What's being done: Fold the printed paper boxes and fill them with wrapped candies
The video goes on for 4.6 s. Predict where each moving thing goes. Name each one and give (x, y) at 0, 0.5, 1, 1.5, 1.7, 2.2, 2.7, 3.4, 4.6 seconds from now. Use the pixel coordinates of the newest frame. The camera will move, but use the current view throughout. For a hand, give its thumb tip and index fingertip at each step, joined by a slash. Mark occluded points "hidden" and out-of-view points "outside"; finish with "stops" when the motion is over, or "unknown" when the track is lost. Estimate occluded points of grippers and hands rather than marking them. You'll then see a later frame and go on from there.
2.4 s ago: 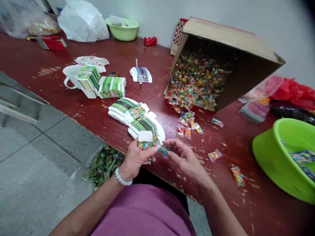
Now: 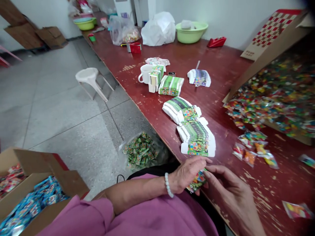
green printed paper box: (197, 180) (198, 181) (191, 174) (185, 167) (173, 158) hidden hidden hidden hidden
green printed paper box: (198, 148) (198, 148) (198, 148) (198, 148) (198, 148) (196, 147) (197, 147) (199, 176) (200, 165)
left hand: (210, 161)/(217, 163) (209, 164)/(221, 167) (198, 160)/(205, 161) (191, 147)/(198, 148) (179, 144)/(181, 141) (184, 146)/(187, 137) (191, 149)/(190, 141) (214, 193)/(219, 190) (221, 177)/(212, 174)
right hand: (206, 177)/(205, 171) (207, 173)/(207, 175) (186, 179)/(195, 166) (181, 175)/(188, 151) (177, 170)/(193, 145) (199, 147)/(215, 145) (200, 148)/(214, 146) (221, 160)/(213, 159) (219, 164)/(210, 164)

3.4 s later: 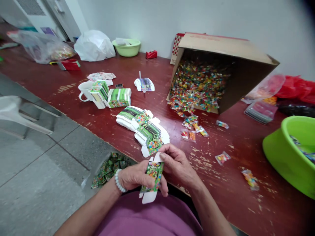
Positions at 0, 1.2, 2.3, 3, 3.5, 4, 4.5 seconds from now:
green printed paper box: (153, 176) (154, 165) (158, 177) (156, 174) (158, 173) (156, 174) (155, 176)
left hand: (156, 188)/(168, 180) (167, 168)/(164, 168) (160, 167)/(158, 160) (159, 155)/(167, 156) (161, 155)/(168, 159) (160, 156)/(168, 158) (158, 158)/(167, 157)
right hand: (162, 154)/(160, 155) (162, 158)/(158, 161) (163, 160)/(163, 159) (162, 159)/(163, 162) (166, 160)/(163, 163) (165, 159)/(163, 164) (163, 157)/(162, 164)

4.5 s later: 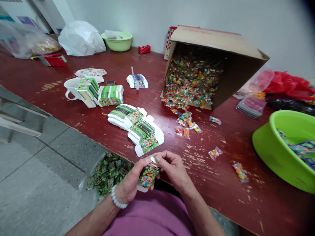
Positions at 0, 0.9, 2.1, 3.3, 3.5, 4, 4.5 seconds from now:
green printed paper box: (148, 176) (146, 176) (124, 198) (143, 163) (142, 164) (143, 164) (138, 168)
clear packet of orange candies: (186, 132) (186, 132) (187, 142) (159, 165) (159, 166) (160, 167) (164, 163)
left hand: (152, 158)/(161, 156) (150, 158)/(157, 155) (123, 197)/(132, 185) (147, 165)/(148, 157) (147, 166)/(148, 158) (148, 167)/(148, 158) (148, 174)/(146, 159)
right hand: (156, 157)/(155, 163) (150, 170)/(148, 167) (190, 138)/(189, 138) (165, 161)/(164, 159) (165, 161)/(163, 162) (163, 162)/(164, 164) (168, 159)/(167, 157)

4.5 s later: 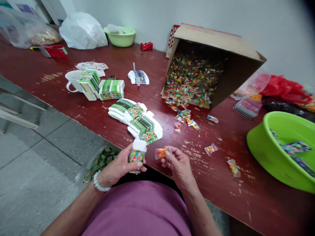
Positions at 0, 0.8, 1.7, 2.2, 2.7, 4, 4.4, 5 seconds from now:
green printed paper box: (137, 158) (140, 166) (135, 173) (131, 174) (127, 175) hidden hidden hidden
green printed paper box: (149, 137) (149, 137) (149, 137) (149, 137) (149, 137) (147, 139) (148, 139) (143, 147)
left hand: (146, 163)/(145, 150) (141, 148)/(153, 155) (137, 155)/(147, 151) (126, 154)/(138, 154) (123, 150)/(139, 151) (137, 146)/(137, 139) (138, 145)/(137, 140) (135, 155)/(134, 151)
right hand: (166, 150)/(165, 149) (152, 159)/(153, 151) unknown

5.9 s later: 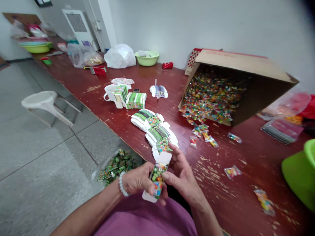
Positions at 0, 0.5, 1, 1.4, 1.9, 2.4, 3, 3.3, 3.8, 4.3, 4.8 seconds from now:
green printed paper box: (157, 179) (161, 164) (159, 162) (160, 170) (161, 174) (159, 173) (156, 178) (154, 181) (129, 189) (152, 170) (151, 170)
clear packet of red and white candies: (193, 141) (193, 141) (193, 141) (193, 141) (193, 141) (193, 141) (193, 141) (194, 139) (186, 144) (163, 164) hidden
left hand: (152, 195)/(167, 188) (170, 176)/(169, 177) (164, 165)/(154, 144) (164, 168)/(163, 156) (165, 160)/(162, 149) (162, 152)/(172, 159) (163, 158)/(167, 159) (160, 172)/(162, 168) (131, 190)/(134, 185) (157, 174)/(161, 165) (153, 152)/(161, 160)
right hand: (163, 173)/(169, 144) (164, 162)/(165, 158) (166, 158)/(169, 149) (168, 159)/(167, 159) (170, 161)/(170, 162) (165, 161)/(164, 162) (162, 168)/(160, 166) (192, 141)/(196, 139) (190, 143)/(185, 142) (168, 163)/(166, 160) (168, 161)/(168, 160)

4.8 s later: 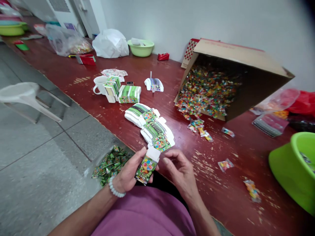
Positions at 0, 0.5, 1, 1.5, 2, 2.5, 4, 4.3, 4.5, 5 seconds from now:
green printed paper box: (161, 142) (161, 142) (161, 142) (161, 142) (161, 142) (161, 142) (156, 165) (142, 152) (141, 151) (145, 148)
left hand: (148, 149)/(157, 157) (153, 154)/(156, 149) (150, 151)/(158, 154) (147, 151)/(159, 153) (148, 156)/(155, 155) (144, 151)/(149, 147) (158, 168)/(164, 167) (148, 156)/(155, 157) (149, 159)/(152, 161) (156, 156)/(155, 154)
right hand: (164, 158)/(163, 157) (154, 161)/(158, 157) (157, 163)/(154, 165) (153, 164)/(154, 164) (148, 172)/(149, 162) (141, 176)/(142, 151) (163, 144)/(164, 144) (154, 137)/(155, 138) (151, 137)/(153, 134) (153, 144)/(152, 147)

